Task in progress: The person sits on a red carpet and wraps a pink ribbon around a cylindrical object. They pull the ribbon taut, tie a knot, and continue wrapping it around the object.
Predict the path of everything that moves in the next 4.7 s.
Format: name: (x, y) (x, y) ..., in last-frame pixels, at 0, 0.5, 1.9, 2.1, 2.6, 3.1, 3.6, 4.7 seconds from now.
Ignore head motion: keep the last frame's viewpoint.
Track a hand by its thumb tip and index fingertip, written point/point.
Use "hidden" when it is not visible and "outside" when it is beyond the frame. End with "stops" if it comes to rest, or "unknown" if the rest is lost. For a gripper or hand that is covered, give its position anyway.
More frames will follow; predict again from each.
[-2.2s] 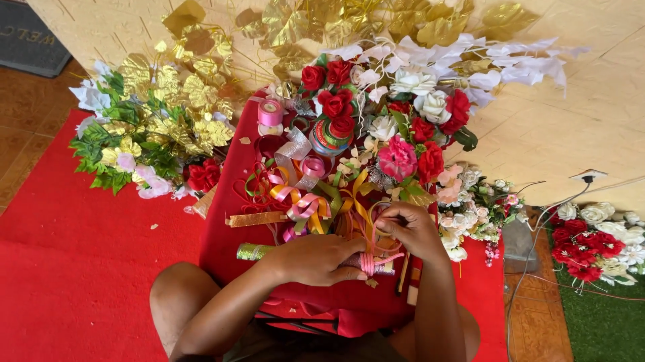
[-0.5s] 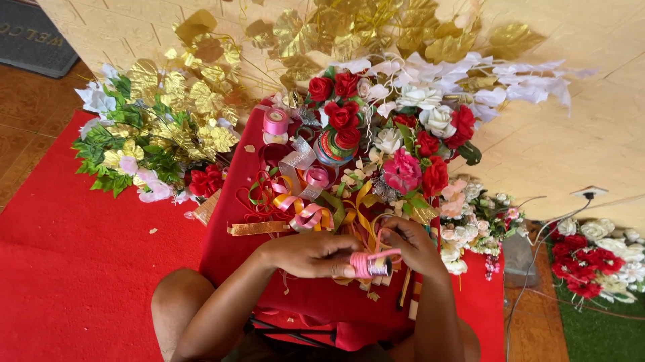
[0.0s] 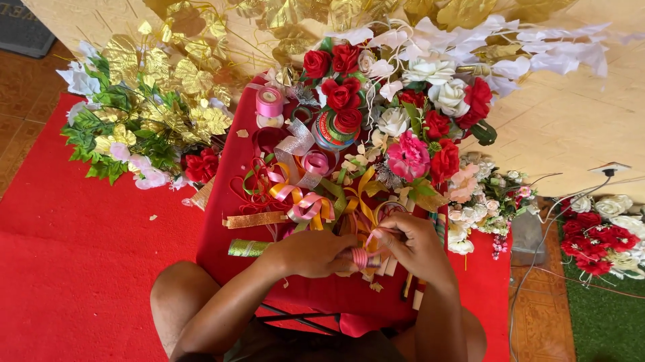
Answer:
green and silver patterned tube: (307, 254) (304, 226) (306, 260) (304, 238) (333, 230) (343, 262) (307, 244) (345, 272)
narrow pink ribbon: (361, 256) (351, 201) (362, 264) (358, 223) (366, 218) (373, 264) (360, 240) (380, 256)
left hand: (355, 268)/(352, 255) (352, 214)/(346, 198) (357, 272)/(350, 263) (355, 234)/(350, 219) (360, 231)/(363, 220) (361, 267)/(374, 270) (351, 249)/(354, 234) (367, 270)/(380, 265)
right hand: (376, 231)/(376, 239) (381, 229)/(377, 218) (377, 243)/(376, 243) (379, 239)/(376, 231) (392, 221)/(385, 224) (397, 236)/(394, 240) (375, 235)/(376, 238) (408, 259)/(407, 231)

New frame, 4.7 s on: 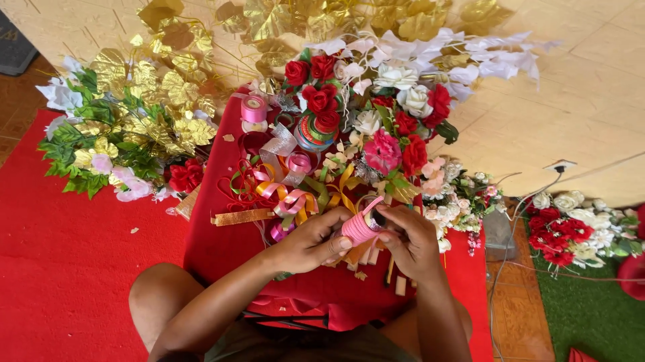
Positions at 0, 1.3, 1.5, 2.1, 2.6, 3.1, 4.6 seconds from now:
green and silver patterned tube: (328, 244) (333, 264) (332, 258) (335, 255) (313, 285) (314, 310) (276, 299)
narrow pink ribbon: (358, 228) (344, 257) (345, 254) (356, 249) (338, 299) (332, 330) (343, 316)
left hand: (347, 238)/(358, 234) (346, 280)/(358, 248) (354, 279)/(356, 235) (367, 252)/(365, 242) (371, 301)/(352, 291) (364, 322)/(347, 322) (324, 313)/(331, 303)
right hand: (383, 230)/(380, 206) (359, 262)/(358, 249) (360, 264)/(365, 242) (364, 266)/(378, 243) (357, 321)/(360, 315) (357, 348)/(364, 337) (345, 274)/(349, 276)

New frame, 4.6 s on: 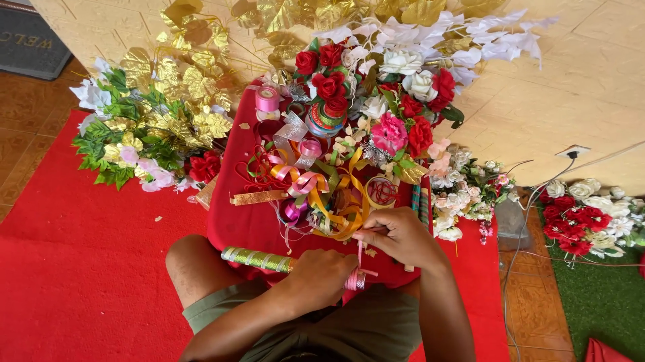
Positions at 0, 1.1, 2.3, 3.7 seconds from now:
green and silver patterned tube: (292, 266) (335, 245) (337, 220) (324, 260)
narrow pink ribbon: (354, 279) (346, 255) (351, 226) (338, 209)
left hand: (336, 279)/(343, 270) (363, 270)/(352, 260) (366, 242)/(368, 216) (340, 194)/(347, 205)
right hand: (355, 237)/(358, 240) (365, 263)/(361, 259) (374, 229)/(381, 227) (391, 213)/(380, 211)

